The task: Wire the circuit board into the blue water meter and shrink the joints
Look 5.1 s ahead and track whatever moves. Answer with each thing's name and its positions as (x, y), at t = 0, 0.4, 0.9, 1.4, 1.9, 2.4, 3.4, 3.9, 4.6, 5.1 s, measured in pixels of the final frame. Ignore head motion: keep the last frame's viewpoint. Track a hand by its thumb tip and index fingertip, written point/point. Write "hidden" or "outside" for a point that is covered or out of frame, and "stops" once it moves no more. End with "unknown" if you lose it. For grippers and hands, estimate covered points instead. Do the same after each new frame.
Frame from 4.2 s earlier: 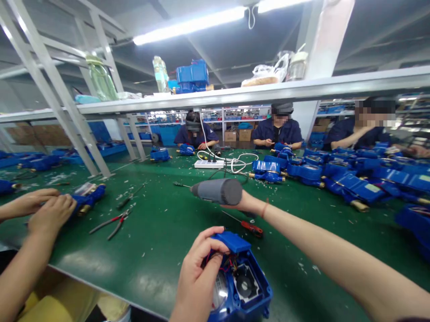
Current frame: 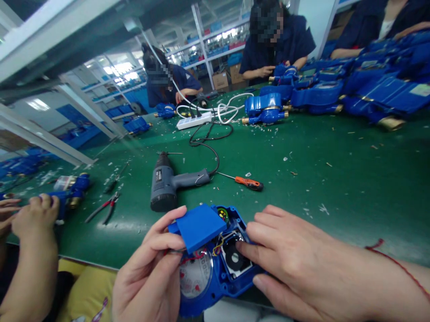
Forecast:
blue water meter body: (216, 266) (215, 263) (218, 262) (219, 266) (223, 266) (221, 269) (222, 280) (219, 279) (215, 270) (214, 267)
blue circuit board module: (198, 227) (198, 228) (197, 229) (197, 227) (201, 233) (201, 226) (197, 254) (186, 252) (178, 229) (184, 221)
left hand: (178, 242)/(179, 249) (181, 245)/(178, 250) (176, 244)/(173, 248) (179, 243)/(179, 248) (197, 242)/(187, 202) (194, 230)/(205, 204) (196, 244)/(218, 224) (190, 242)/(197, 226) (184, 221)/(176, 207) (191, 218)/(180, 199)
right hand: (255, 281)/(247, 266) (255, 281)/(245, 263) (255, 242)/(256, 253) (247, 241)/(232, 203) (261, 306)/(229, 203) (252, 317)/(232, 211) outside/(239, 223) outside/(237, 221) outside/(238, 217) (259, 250)/(239, 215)

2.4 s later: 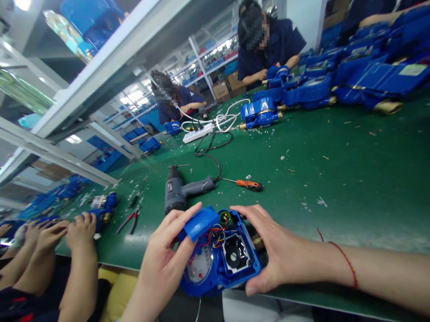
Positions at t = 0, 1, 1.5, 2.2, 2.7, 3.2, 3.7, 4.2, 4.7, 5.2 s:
blue water meter body: (219, 258) (221, 266) (219, 266) (217, 261) (215, 257) (214, 258) (214, 266) (211, 266) (218, 268) (219, 268)
blue circuit board module: (200, 224) (197, 244) (190, 245) (185, 229) (190, 222) (189, 225) (189, 236) (192, 238) (203, 244) (206, 248)
left hand: (195, 227)/(202, 205) (198, 239)/(212, 220) (194, 238)/(197, 224) (190, 222)/(182, 211) (195, 219)/(185, 204) (196, 225)/(186, 207) (195, 232)/(186, 216) (190, 237)/(180, 219) (193, 253)/(183, 226) (196, 251)/(183, 226)
right hand: (248, 297)/(230, 211) (239, 321)/(235, 221) (239, 320)/(235, 219) (239, 309)/(236, 216) (249, 240)/(235, 213) (229, 217)/(226, 221) (247, 259)/(245, 270) (243, 244)/(242, 257) (237, 247)/(242, 254) (236, 239)/(240, 246)

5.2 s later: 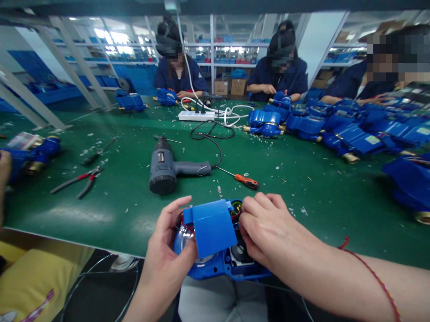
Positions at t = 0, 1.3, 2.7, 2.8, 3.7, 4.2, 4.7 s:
blue circuit board module: (212, 228) (196, 243) (197, 244) (198, 245) (199, 244) (202, 246) (206, 243)
left hand: (199, 230)/(187, 200) (200, 233)/(185, 207) (200, 233)/(185, 209) (202, 234)/(187, 209) (198, 233)/(186, 208) (201, 235)/(190, 210) (200, 237)/(191, 211)
right hand: (240, 226)/(248, 232) (241, 246)/(250, 240) (237, 226)/(244, 233) (239, 224)/(245, 232) (242, 238)/(249, 240) (246, 229)/(245, 230) (253, 228)/(252, 230)

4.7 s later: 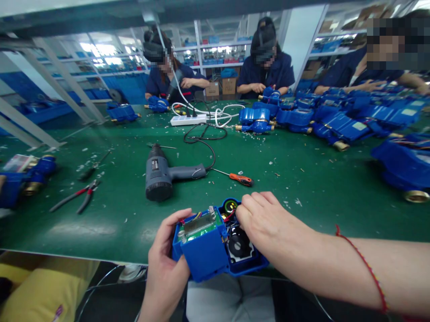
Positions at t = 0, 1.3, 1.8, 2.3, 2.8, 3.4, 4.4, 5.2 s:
blue water meter body: (226, 246) (230, 238) (249, 229) (236, 237) (234, 237) (232, 238) (231, 252) (214, 236)
blue circuit board module: (202, 244) (187, 245) (198, 239) (196, 237) (192, 205) (191, 202) (200, 212) (175, 215)
left hand: (197, 238)/(186, 214) (191, 226)/(178, 217) (185, 238)/(176, 208) (207, 250)/(191, 210) (199, 209)/(189, 188) (199, 201)/(193, 186) (211, 230)/(199, 191) (176, 223)/(175, 219)
right hand: (247, 224)/(245, 227) (252, 196)/(247, 199) (264, 269)/(240, 197) (260, 282)/(239, 200) (261, 284)/(239, 201) (265, 284)/(243, 201) (236, 203)/(225, 214) (202, 198)/(193, 194)

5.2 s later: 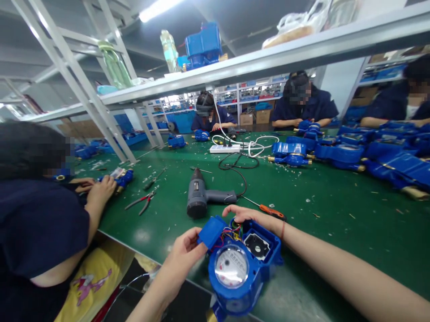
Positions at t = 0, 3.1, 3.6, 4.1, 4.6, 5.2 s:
grey heat gun: (199, 195) (245, 200) stops
blue circuit board module: (212, 233) (204, 252) (207, 252) (210, 246) (213, 249) (218, 265)
left hand: (213, 239)/(211, 236) (178, 250)/(200, 233) (186, 259)/(201, 237) (191, 250)/(204, 230) (196, 259)/(201, 235) (235, 303)/(201, 223)
right hand: (234, 222)/(225, 217) (259, 192)/(248, 193) (228, 237)/(225, 239) (240, 247)/(241, 257) (233, 238)/(234, 244) (233, 248)/(233, 256)

